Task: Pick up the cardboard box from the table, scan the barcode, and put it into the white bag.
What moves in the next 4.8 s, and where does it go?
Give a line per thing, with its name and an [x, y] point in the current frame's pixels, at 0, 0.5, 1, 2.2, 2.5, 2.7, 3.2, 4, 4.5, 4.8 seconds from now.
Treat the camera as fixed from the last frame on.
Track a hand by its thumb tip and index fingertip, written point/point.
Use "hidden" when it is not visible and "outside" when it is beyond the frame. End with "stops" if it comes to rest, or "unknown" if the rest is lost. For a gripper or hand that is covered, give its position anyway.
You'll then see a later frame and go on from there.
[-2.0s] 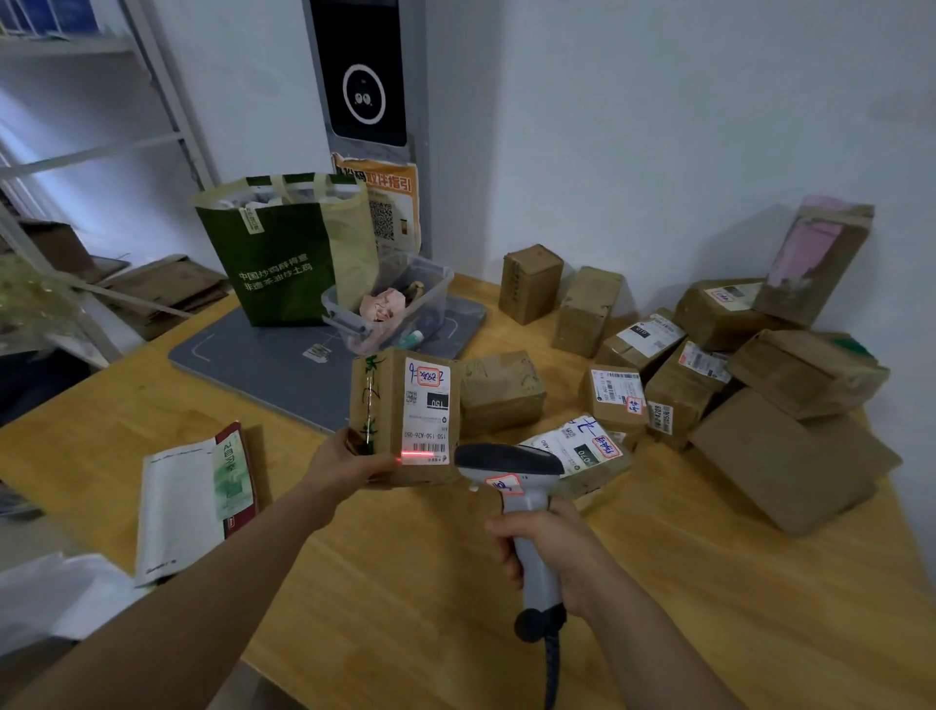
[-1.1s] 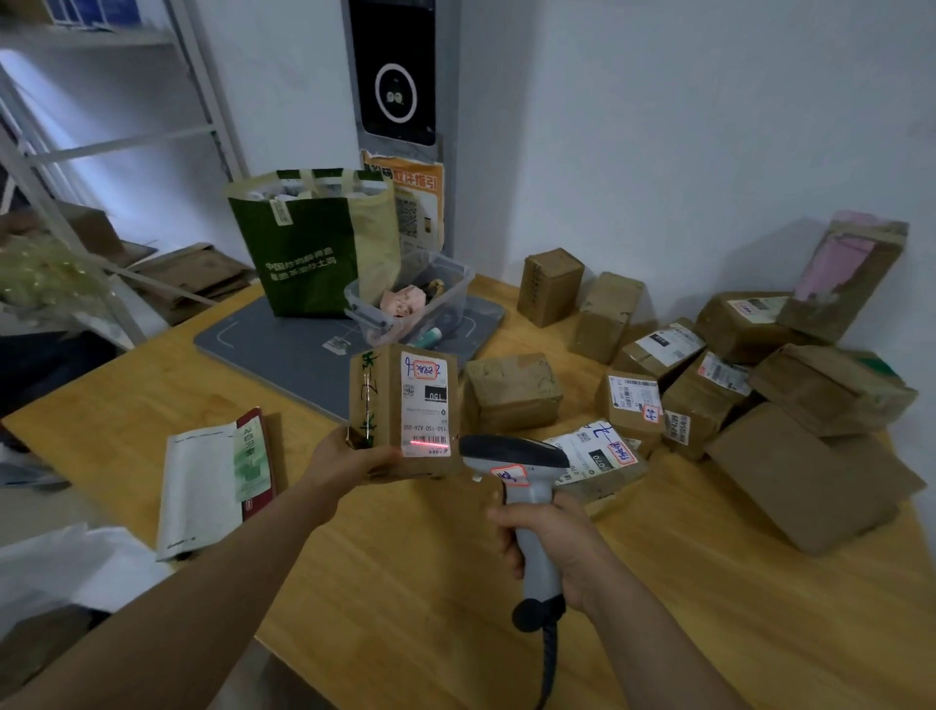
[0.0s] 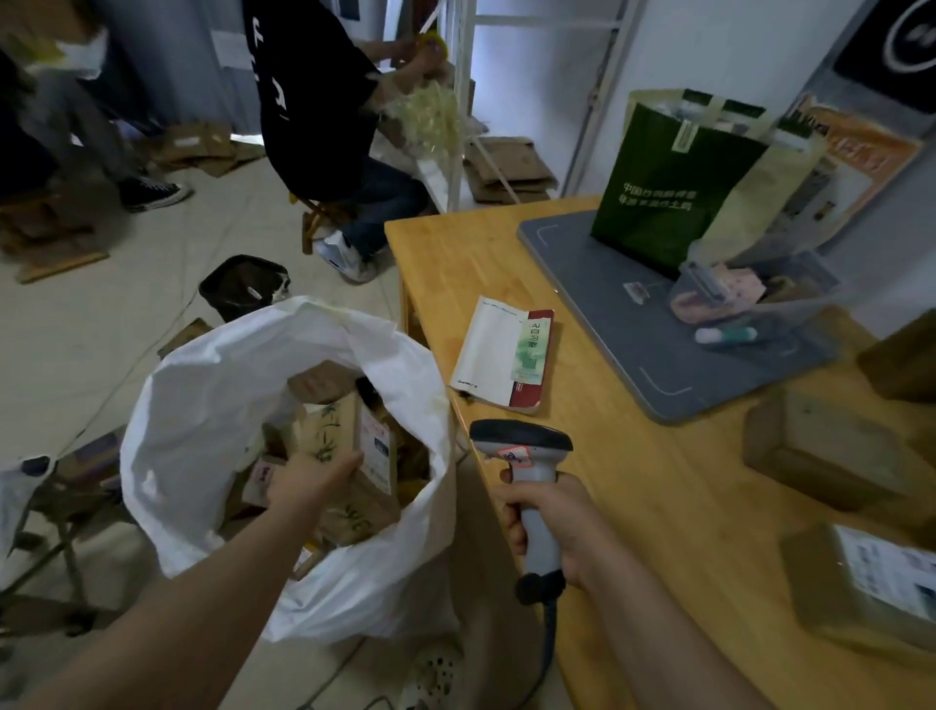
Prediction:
gray handheld barcode scanner: [532, 477] [673, 505] outside [850, 555] [844, 545] [847, 544] [853, 537] [527, 437] [851, 532] outside
cardboard box with green print and label: [348, 466] [384, 466] stops
taped cardboard box with large white label: [870, 589] [870, 589] [864, 582] [719, 438] [712, 436] [711, 437] [708, 432] [323, 381] hidden hidden
left hand: [360, 451]/[336, 464] [554, 438]/[532, 394] [878, 658]/[848, 523] [728, 420]/[850, 396] [718, 417]/[842, 396] [716, 415]/[839, 398] [694, 414]/[816, 379] [353, 417]/[297, 403] [691, 443]/[665, 378] [818, 496]/[835, 406]
right hand: [490, 493]/[498, 495] [624, 505]/[635, 504] [926, 674]/outside [817, 584]/[828, 591] [813, 574]/[825, 578] [816, 575]/[824, 573] [800, 559]/[829, 557] [489, 455]/[500, 462] [807, 506]/[817, 516] outside

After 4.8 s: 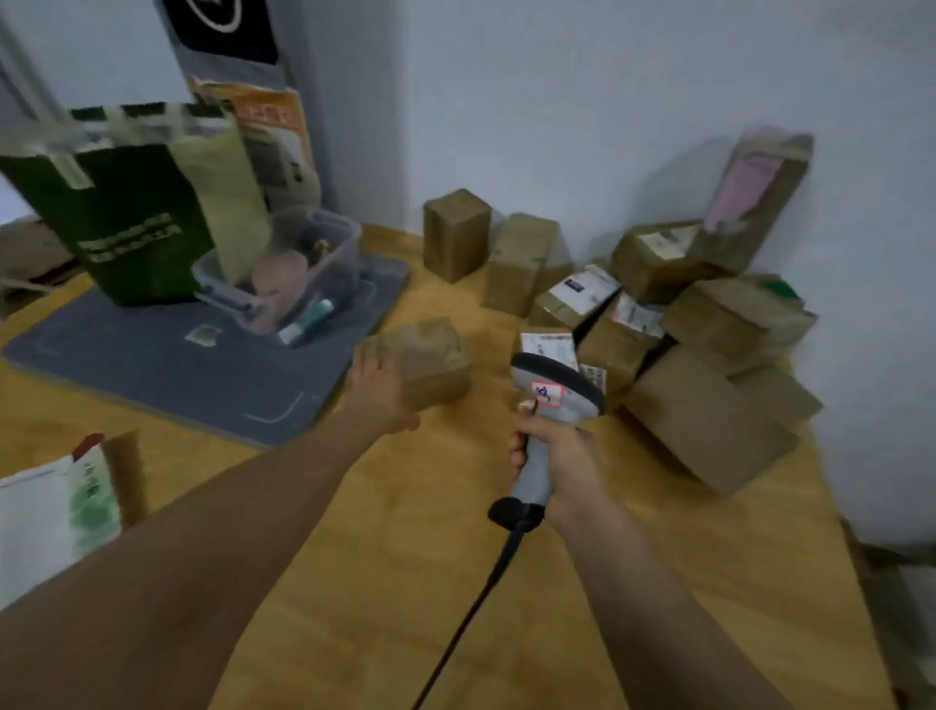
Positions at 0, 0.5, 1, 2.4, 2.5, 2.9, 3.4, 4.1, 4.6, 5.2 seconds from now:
gray handheld barcode scanner: [546, 426] [538, 437] [537, 451] [448, 488] [442, 489] [344, 498] outside [353, 519] [685, 477] [622, 453]
small taped cardboard box with label: [421, 363] [421, 371] [436, 393] [351, 372] [345, 374] [239, 393] outside outside stops
small cube cardboard box with labels: [548, 351] [548, 351] [548, 351] [548, 351] [548, 351] [548, 351] [548, 351] [548, 351] [542, 366] [507, 380]
left hand: [418, 418]/[383, 339] [402, 419]/[379, 353] [412, 378]/[395, 356] [344, 424]/[323, 407] [338, 425]/[317, 408] [231, 453]/[217, 445] outside [278, 499]/[239, 441] [595, 409]/[517, 370] [516, 430]/[480, 356]
right hand: [506, 425]/[515, 431] [503, 437]/[512, 442] [499, 448]/[508, 456] [401, 520]/[413, 529] [394, 521]/[406, 528] [281, 542]/[299, 535] outside [313, 528]/[317, 524] [637, 476]/[644, 470] [588, 482]/[599, 479]

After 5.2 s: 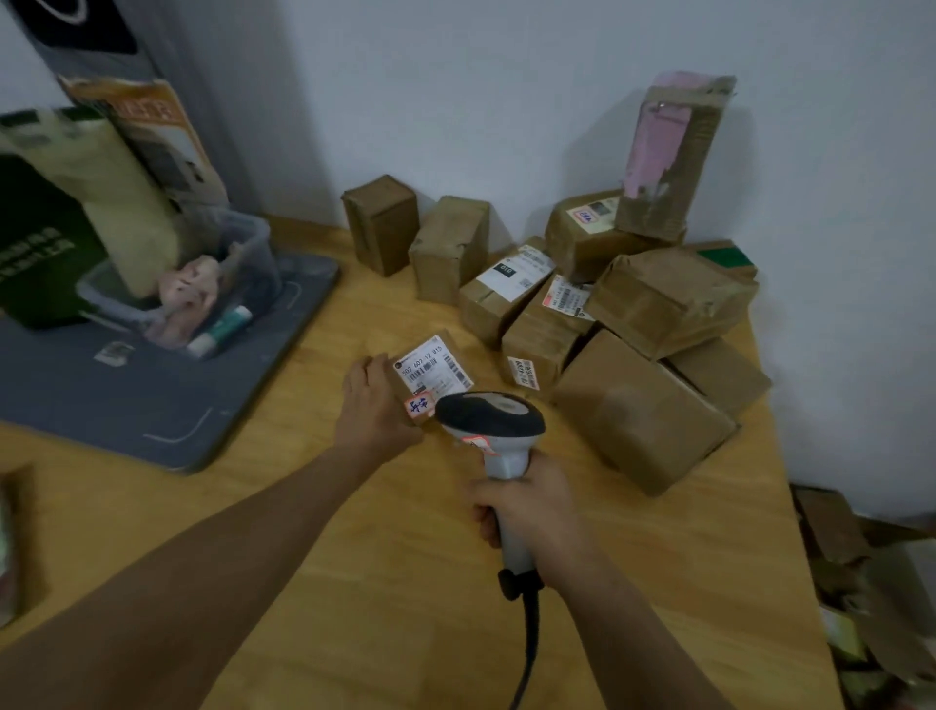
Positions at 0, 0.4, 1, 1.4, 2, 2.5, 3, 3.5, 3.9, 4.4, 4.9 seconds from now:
gray handheld barcode scanner: [502, 460] [353, 490] [190, 549] [1, 629] outside [467, 508] [725, 549] [708, 558] [672, 592] [627, 624] [610, 647]
small cube cardboard box with labels: [430, 378] [312, 408] [179, 446] outside outside hidden hidden hidden hidden hidden hidden
large flat cardboard box with label: [642, 410] [642, 410] [642, 410] [642, 410] [642, 410] [642, 410] [645, 404] [534, 452] [507, 498] [495, 498] [487, 509]
left hand: [418, 435]/[375, 357] [283, 470]/[250, 373] [154, 516]/[94, 413] outside outside [416, 464]/[358, 399] [660, 447]/[732, 393] [492, 545]/[549, 481] [492, 577]/[509, 504] [517, 568]/[493, 442] [477, 582]/[488, 455]
right hand: [462, 497]/[473, 493] [338, 550]/[337, 552] [188, 613]/[177, 614] outside outside [433, 515]/[443, 527] [669, 540]/[683, 553] [650, 550]/[667, 561] [611, 590]/[627, 609] [590, 659]/[590, 669] [578, 700]/[583, 705]

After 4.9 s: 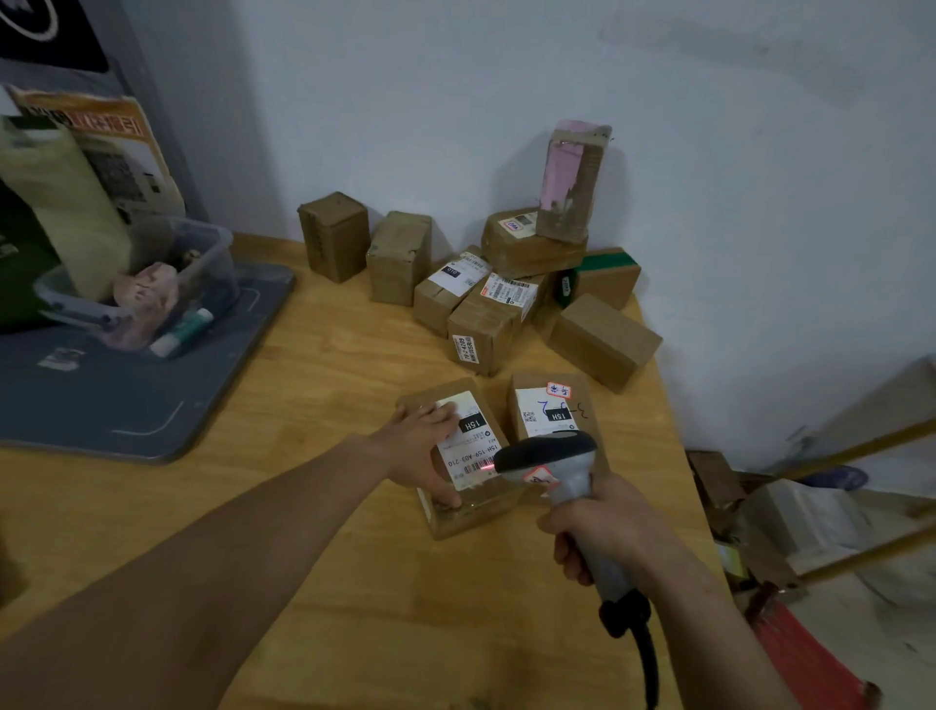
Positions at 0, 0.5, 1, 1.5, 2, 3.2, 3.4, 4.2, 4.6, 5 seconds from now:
gray handheld barcode scanner: [566, 492] [560, 488] [581, 481] [307, 488] outside [656, 484] [663, 489] [525, 479] [401, 445] [324, 446]
large flat cardboard box with label: [459, 454] [459, 455] [466, 454] [99, 587] outside hidden hidden hidden hidden hidden
taped cardboard box with label marked 2: [553, 413] [553, 413] [553, 413] [553, 413] hidden [551, 432] [547, 434] [433, 476] [292, 393] [235, 408]
left hand: [461, 499]/[458, 408] [461, 500]/[458, 408] [432, 459]/[513, 418] [134, 549]/[76, 518] outside [534, 453]/[603, 411] [533, 440]/[594, 426] [419, 476]/[394, 437] [275, 421]/[254, 389] [221, 433]/[197, 401]
right hand: [549, 530]/[552, 532] [542, 524]/[547, 535] [550, 505]/[555, 511] [258, 543]/[271, 543] outside [619, 487]/[629, 485] [627, 490]/[636, 487] [482, 477]/[482, 472] [358, 473]/[369, 482] [300, 490]/[305, 503]

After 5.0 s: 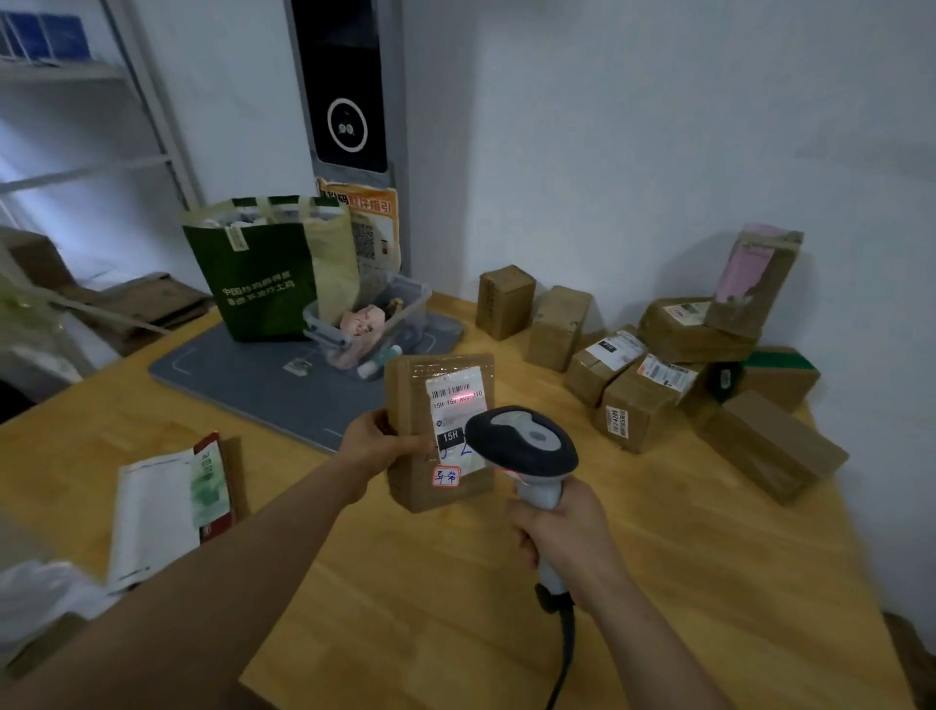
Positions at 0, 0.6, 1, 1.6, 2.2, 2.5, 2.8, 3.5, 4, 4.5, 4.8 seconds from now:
gray handheld barcode scanner: [535, 477] [499, 473] [374, 491] [288, 518] [662, 405] [696, 428] [700, 438] [697, 531] [863, 492] [781, 461] [762, 458]
taped cardboard box with label marked 2: [442, 430] [408, 433] [245, 463] outside hidden hidden hidden hidden hidden hidden hidden
long cardboard box marked 2-2-6: [645, 398] [645, 398] [645, 398] [645, 398] [645, 398] [642, 398] [644, 399] [585, 491] [564, 517] stops
long cardboard box with 010 label: [605, 365] [605, 365] [605, 365] [605, 365] [605, 365] [607, 352] [607, 353] [527, 441] hidden hidden hidden
left hand: [431, 448]/[413, 419] [403, 449]/[377, 423] [241, 480]/[230, 503] [82, 574]/[65, 608] [602, 405]/[575, 374] [666, 389]/[633, 348] [663, 396]/[643, 363] [592, 501]/[569, 464] [790, 431]/[774, 414] [781, 382]/[772, 345] [778, 384]/[758, 358]
right hand: [508, 510]/[517, 521] [467, 502]/[479, 505] [331, 535]/[346, 537] [257, 553]/[267, 548] [629, 400]/[636, 405] [666, 420]/[671, 422] [673, 431]/[678, 418] [659, 527]/[656, 513] [829, 460]/[831, 459] [759, 440]/[753, 442] [737, 442]/[738, 443]

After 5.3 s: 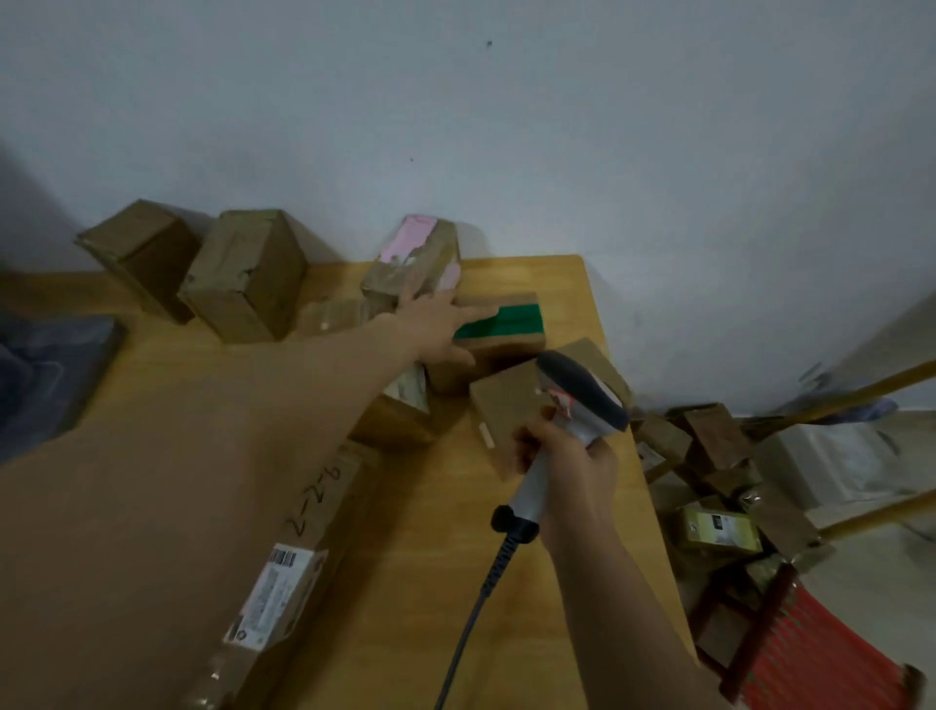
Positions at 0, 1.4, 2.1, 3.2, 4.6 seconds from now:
gray handheld barcode scanner: [566, 430] [457, 446] [299, 383] [276, 388] outside
cardboard box with pink patch: [414, 262] [388, 353] [335, 428] stops
cardboard box with green tape: [490, 337] [305, 507] stops
plain smooth cardboard box: [529, 405] [385, 602] hidden hidden outside
pale worn cardboard box: [243, 274] [243, 274] [241, 267] [215, 325] [215, 325]
small dark brown cardboard box: [140, 259] [140, 259] [140, 259] [178, 261] outside
left hand: [476, 361]/[492, 309] [338, 388]/[373, 332] [264, 281]/[218, 239] [174, 276]/[133, 236] outside
right hand: [531, 429]/[544, 428] [419, 455]/[417, 436] [272, 393]/[270, 378] [241, 401]/[253, 382] outside

